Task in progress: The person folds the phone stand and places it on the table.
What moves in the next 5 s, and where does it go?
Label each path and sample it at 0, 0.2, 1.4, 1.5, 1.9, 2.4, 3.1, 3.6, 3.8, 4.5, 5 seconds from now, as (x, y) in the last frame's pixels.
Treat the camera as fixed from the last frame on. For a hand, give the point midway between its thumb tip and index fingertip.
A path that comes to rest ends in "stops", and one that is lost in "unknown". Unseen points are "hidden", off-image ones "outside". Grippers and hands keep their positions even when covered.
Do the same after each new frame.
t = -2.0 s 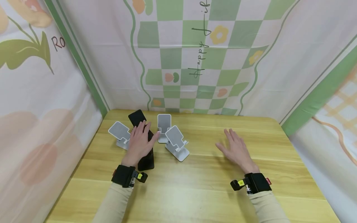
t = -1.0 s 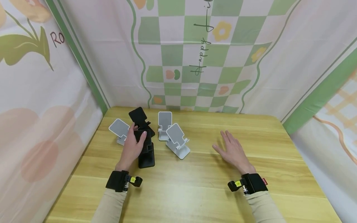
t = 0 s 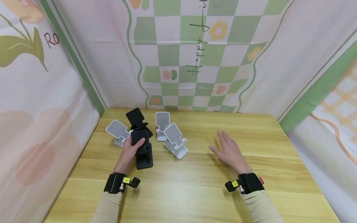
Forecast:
black folding phone stand: (143, 148) (143, 148) (156, 138) (159, 137) (165, 134) (179, 135) (188, 137) (188, 137) (188, 138) (190, 138) (191, 138)
left hand: (147, 135) (148, 135) (159, 124) (162, 124) (170, 120) (185, 120) (197, 124) (197, 125) (196, 124) (197, 129) (198, 129)
right hand: (221, 140) (220, 141) (217, 138) (215, 137) (208, 137) (198, 136) (195, 137) (195, 137) (195, 137) (197, 140) (198, 141)

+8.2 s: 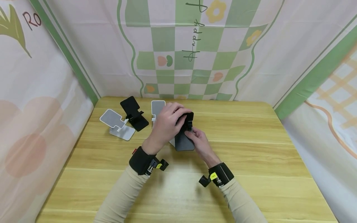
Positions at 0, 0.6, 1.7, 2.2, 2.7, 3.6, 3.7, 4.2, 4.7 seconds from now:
left hand: (195, 114) (196, 116) (198, 132) (199, 137) (200, 139) (187, 123) (188, 123) stops
right hand: (190, 130) (191, 130) (195, 128) (195, 129) (195, 128) (198, 129) (198, 128) (198, 127) (203, 127)

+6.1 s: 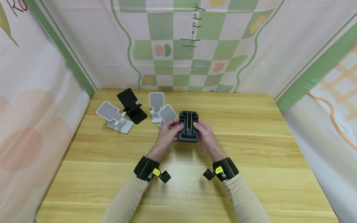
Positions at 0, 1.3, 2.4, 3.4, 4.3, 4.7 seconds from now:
black folding phone stand: (189, 126) (200, 129) (212, 130) stops
left hand: (189, 123) (178, 124) (174, 128) (176, 130) (168, 121) (167, 118)
right hand: (198, 121) (214, 124) (225, 126) (226, 129) (228, 128) (230, 126)

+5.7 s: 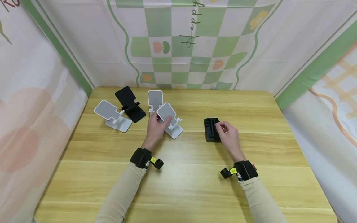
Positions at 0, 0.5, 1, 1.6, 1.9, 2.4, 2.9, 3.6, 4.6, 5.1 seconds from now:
white folding phone stand: (170, 120) (170, 120) (169, 118) (174, 120) (177, 121) (182, 124) (183, 128) (184, 127) (183, 128) (182, 129)
left hand: (173, 113) (173, 114) (173, 112) (179, 112) (181, 113) (187, 116) (190, 120) (192, 122) (191, 122) (189, 122)
right hand: (223, 125) (222, 125) (219, 123) (210, 122) (203, 123) (195, 125) (192, 129) (192, 130) (192, 129) (189, 129)

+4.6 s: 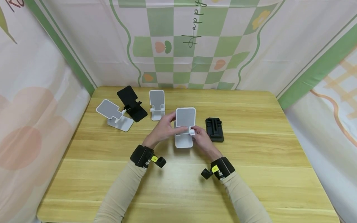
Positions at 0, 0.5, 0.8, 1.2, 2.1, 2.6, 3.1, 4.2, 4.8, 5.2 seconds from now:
left hand: (193, 122) (191, 121) (191, 120) (191, 120) (190, 120) (192, 117) (195, 118) (195, 121) (197, 128) (197, 131)

